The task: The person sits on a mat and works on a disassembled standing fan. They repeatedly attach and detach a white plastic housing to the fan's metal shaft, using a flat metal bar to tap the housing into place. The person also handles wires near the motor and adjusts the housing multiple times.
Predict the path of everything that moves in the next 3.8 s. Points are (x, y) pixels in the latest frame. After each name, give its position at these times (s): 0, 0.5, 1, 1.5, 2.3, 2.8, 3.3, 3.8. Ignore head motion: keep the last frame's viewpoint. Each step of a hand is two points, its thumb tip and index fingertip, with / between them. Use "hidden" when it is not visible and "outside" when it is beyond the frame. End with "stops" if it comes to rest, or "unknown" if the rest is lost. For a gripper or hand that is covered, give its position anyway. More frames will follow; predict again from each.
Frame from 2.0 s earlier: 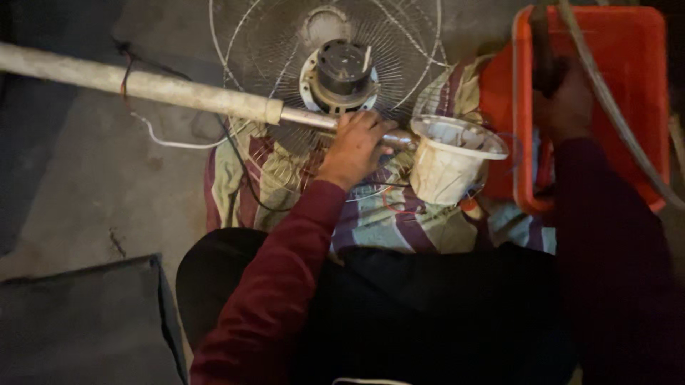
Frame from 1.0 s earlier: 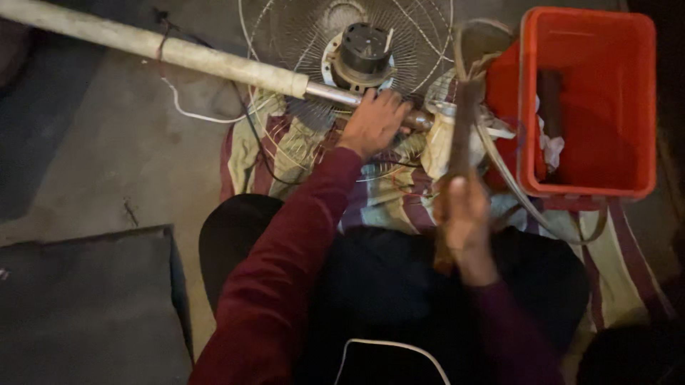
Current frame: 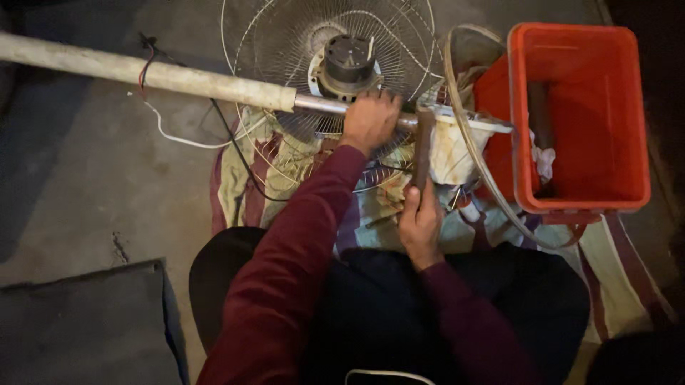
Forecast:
fan stand pole with metal shaft: (216, 86) (216, 81) (215, 80) (217, 78) (212, 75) (205, 71) (207, 78) (210, 80)
white plastic housing: (456, 147) (460, 139) (456, 137) (459, 137) (459, 138) (468, 123) (463, 141) (460, 138)
flat metal bar: (421, 167) (442, 163) (417, 162) (444, 163) (419, 165) (434, 152) (431, 165) (428, 168)
right hand: (414, 188)/(418, 173) (427, 188)/(442, 171) (411, 183)/(412, 188) (428, 190)/(444, 177) (414, 188)/(421, 189) (428, 182)/(433, 188) (427, 182)/(427, 185) (425, 191)/(413, 193)

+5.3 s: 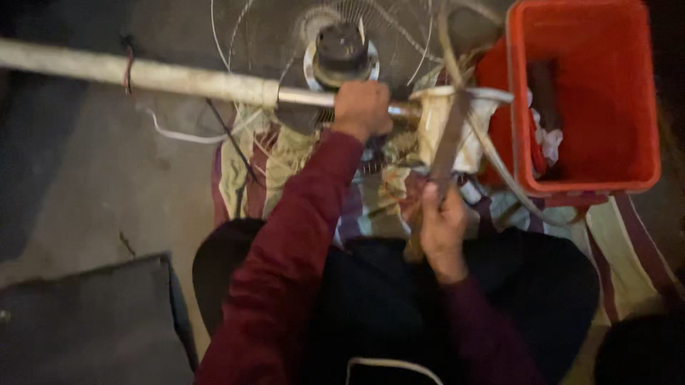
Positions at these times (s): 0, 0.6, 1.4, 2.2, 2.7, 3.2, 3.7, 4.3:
fan stand pole with metal shaft: (205, 83) (205, 87) (207, 95) (211, 115) (210, 121) (211, 128) (210, 131) (217, 187)
white plastic housing: (456, 128) (457, 129) (454, 143) (456, 155) (461, 141) (454, 155) (465, 149) (454, 160)
flat metal bar: (442, 166) (414, 184) (514, 173) (607, 88) (538, 127) stops
left hand: (380, 118)/(377, 103) (385, 123)/(381, 107) (386, 138)/(379, 115) (385, 140)/(371, 124) (385, 143)/(372, 128) (383, 159)/(367, 136) (369, 148)/(366, 143) (385, 176)/(391, 163)
right hand: (429, 186)/(423, 185) (426, 184)/(402, 203) (498, 204)/(469, 184) (594, 96)/(614, 93) (430, 161)/(435, 131) (443, 182)/(463, 152) (447, 192)/(453, 173) (414, 205)/(443, 178)

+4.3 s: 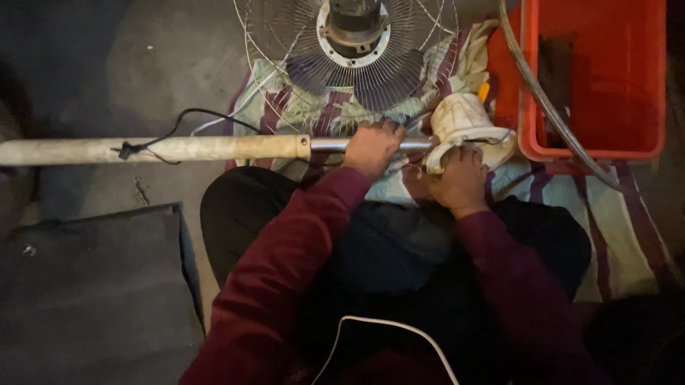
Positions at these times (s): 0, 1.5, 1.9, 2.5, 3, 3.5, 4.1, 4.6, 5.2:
fan stand pole with metal shaft: (223, 148) (232, 159) (235, 156) (238, 174) (239, 174) (236, 175) (229, 171) (225, 169) (236, 165)
white plastic housing: (467, 129) (464, 111) (466, 111) (464, 120) (463, 123) (461, 122) stops
left hand: (392, 144)/(400, 130) (405, 149)/(398, 129) (399, 141)/(402, 129) (404, 154)/(400, 140) (405, 157)/(400, 142) (405, 152)/(401, 140) (404, 153)/(403, 137) (394, 159)/(395, 136) (306, 180)/(312, 165)
right hand: (419, 175)/(453, 148) (498, 141)/(480, 140) (467, 128)/(469, 109) (472, 128)/(470, 117) (468, 134)/(471, 119) (470, 132)/(465, 122) (473, 135)/(487, 131) (415, 153)/(424, 140) (356, 160)/(355, 144)

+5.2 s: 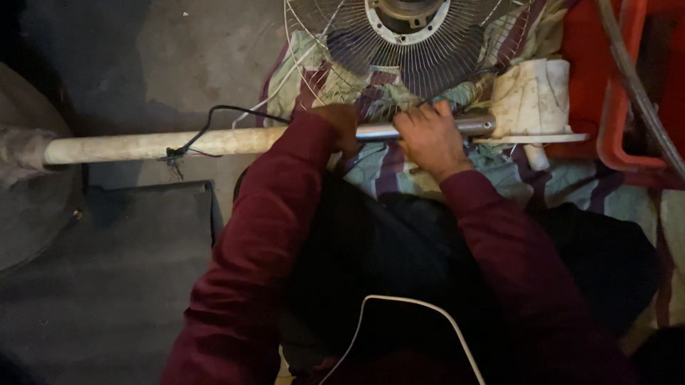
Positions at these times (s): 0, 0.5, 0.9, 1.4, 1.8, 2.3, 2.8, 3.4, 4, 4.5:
white plastic housing: (532, 102) (535, 103) (537, 107) (537, 105) (539, 107) (538, 101) (535, 102) (539, 100) (542, 85) (543, 81)
left hand: (341, 160)/(348, 141) (415, 155)/(429, 104) (478, 146)/(471, 120) (481, 140)/(473, 115) (474, 133)/(453, 131) (480, 135)/(458, 126) (480, 130)/(469, 114) (480, 133)/(472, 114) (482, 132)/(474, 117) (480, 134)/(467, 119)
right hand: (399, 142)/(402, 124) (448, 158)/(456, 141) (544, 134)/(561, 131) (518, 153)/(541, 142) (517, 154)/(540, 144) (490, 158)/(499, 152) (452, 159)/(452, 153) (443, 163)/(450, 166) (521, 123)/(516, 116) (500, 125)/(503, 117)

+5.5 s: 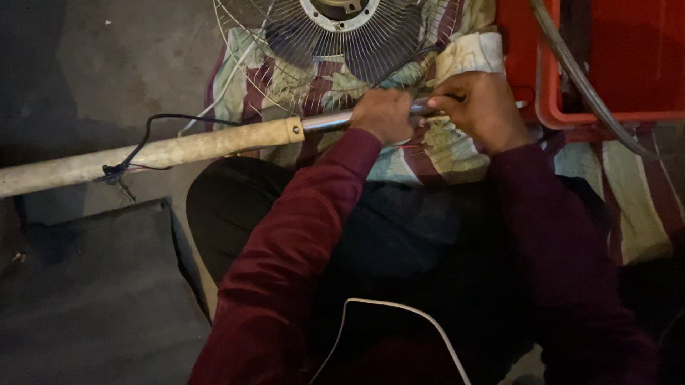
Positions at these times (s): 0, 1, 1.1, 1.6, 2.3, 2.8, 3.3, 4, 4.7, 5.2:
fan stand pole with metal shaft: (223, 142) (222, 149) (222, 144) (220, 145) (212, 143) (213, 154) (217, 151) (219, 148) stops
white plastic housing: (471, 59) (474, 84) (475, 78) (479, 68) (469, 76) (460, 90) (460, 98) (463, 100) (459, 99) (457, 101)
left hand: (422, 125)/(405, 108) (405, 122)/(404, 106) (404, 125)/(403, 109) (400, 109)/(406, 101) (401, 130)/(396, 110) (395, 122)/(395, 117) (396, 119)/(393, 120) (404, 117)/(397, 123) (400, 113)/(396, 119) (398, 111)/(397, 118)
right hand: (429, 101)/(433, 94) (419, 158)/(425, 152) (417, 157)/(422, 151) (516, 78)/(506, 83) (471, 98)/(479, 108) (462, 58)/(495, 22) (454, 73)/(492, 41) (455, 72)/(497, 45) (449, 64)/(492, 37) (449, 67)/(501, 38)

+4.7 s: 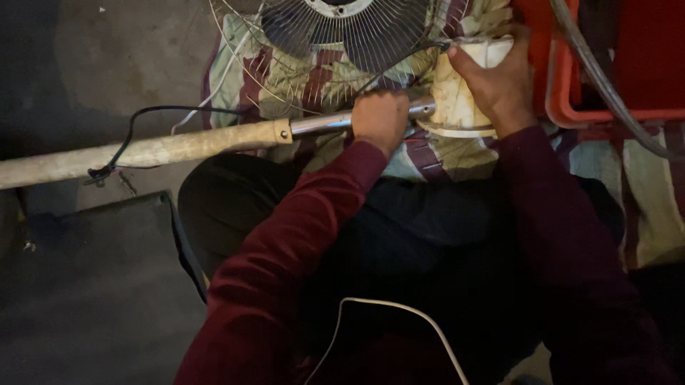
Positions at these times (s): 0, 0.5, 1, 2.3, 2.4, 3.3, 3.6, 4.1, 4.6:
white plastic housing: (464, 90) (462, 91) (456, 91) (471, 69) stops
left hand: (402, 104)/(398, 110) (400, 101)/(399, 109) (403, 101)/(400, 102) (409, 122)/(402, 102) (410, 121)/(401, 101) (407, 119)/(400, 103) (408, 114)/(402, 97) (406, 117)/(402, 100) (405, 110)/(403, 97)
right hand: (454, 52)/(502, 22) (454, 55)/(512, 23) (458, 59)/(498, 22) (458, 108)/(446, 95) (450, 99)/(446, 84) (436, 107)/(434, 91) (435, 116)/(436, 101) (427, 122)/(432, 106) (425, 117)/(429, 103)

